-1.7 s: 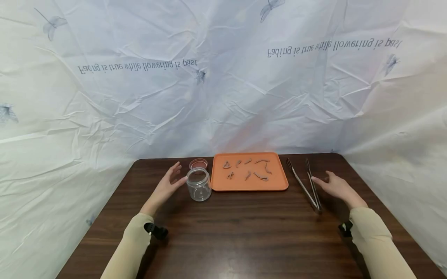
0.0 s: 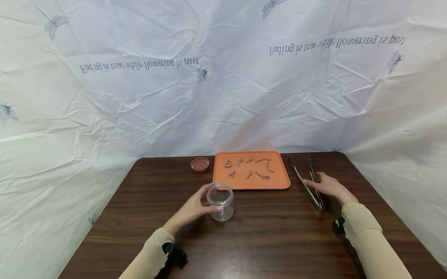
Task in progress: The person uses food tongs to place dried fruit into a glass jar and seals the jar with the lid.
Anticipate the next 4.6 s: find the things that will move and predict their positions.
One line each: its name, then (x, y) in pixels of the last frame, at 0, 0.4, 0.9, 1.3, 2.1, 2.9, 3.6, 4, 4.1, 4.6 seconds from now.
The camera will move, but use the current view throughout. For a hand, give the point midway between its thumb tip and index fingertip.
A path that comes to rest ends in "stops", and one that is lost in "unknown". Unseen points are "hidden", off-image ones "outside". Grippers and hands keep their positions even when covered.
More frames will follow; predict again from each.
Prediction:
clear glass jar: (221, 202) (243, 210) (247, 213) (247, 212) hidden (246, 211) stops
metal food tongs: (309, 184) (309, 184) (309, 184) (310, 184) (314, 184) (314, 155) (293, 146) (286, 153) (286, 155) (287, 159)
left hand: (219, 196) (241, 204) (245, 206) (245, 206) unknown
right hand: (316, 178) (313, 178) (312, 177) (309, 180) (312, 178) (311, 153) (296, 149) (290, 156) (290, 158) (290, 163)

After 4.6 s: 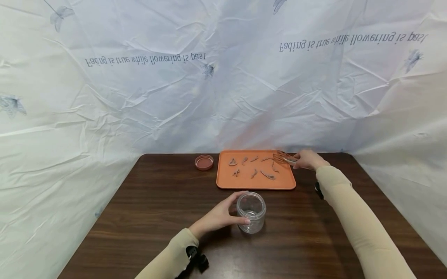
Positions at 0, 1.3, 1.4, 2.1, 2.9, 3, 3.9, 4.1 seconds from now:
metal food tongs: (293, 160) (295, 156) (295, 153) (305, 128) (307, 117) (307, 117) (292, 176) (292, 182)
long dried fruit strip: (268, 159) (273, 155) (274, 155) (282, 132) (271, 122) (270, 122) (257, 186) (256, 192)
right hand: (297, 163) (299, 157) (299, 155) (307, 129) (309, 118) (310, 118) (292, 182) (290, 186)

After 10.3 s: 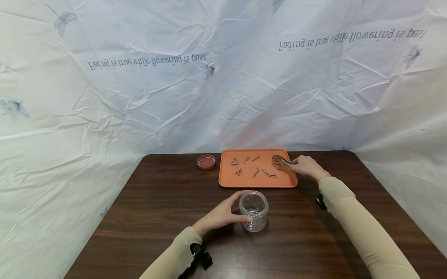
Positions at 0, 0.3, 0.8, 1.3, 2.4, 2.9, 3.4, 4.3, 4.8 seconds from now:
metal food tongs: (291, 164) (291, 164) (294, 162) (298, 144) (290, 131) (281, 149) (277, 180) (278, 204) (278, 205)
curved dried fruit strip: (276, 165) (276, 165) (278, 163) (279, 142) (259, 124) (247, 147) (245, 180) hidden hidden
right hand: (294, 167) (295, 167) (297, 163) (299, 145) (287, 129) (279, 151) (276, 183) (279, 208) (279, 208)

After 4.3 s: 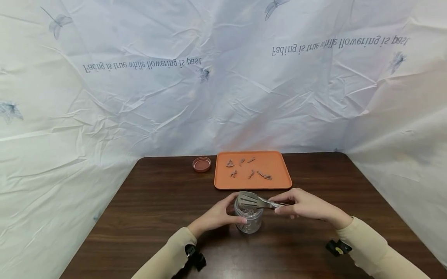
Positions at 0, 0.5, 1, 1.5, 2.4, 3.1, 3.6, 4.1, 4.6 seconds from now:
metal food tongs: (272, 205) (272, 205) (273, 205) (278, 193) (280, 174) (273, 178) stops
right hand: (273, 208) (274, 208) (274, 209) (279, 196) (281, 176) (274, 179) stops

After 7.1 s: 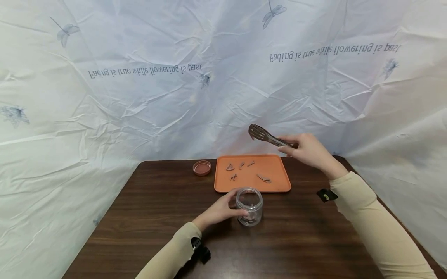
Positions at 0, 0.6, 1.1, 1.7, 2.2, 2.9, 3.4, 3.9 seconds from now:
metal food tongs: (281, 143) (287, 150) (283, 166) (274, 187) (274, 195) (274, 196) (273, 196) (272, 185)
short dried fruit strip: (252, 137) (254, 144) (251, 162) (245, 188) (246, 195) hidden hidden hidden
right hand: (279, 144) (287, 152) (283, 168) (276, 191) (274, 198) (273, 200) (273, 200) (271, 188)

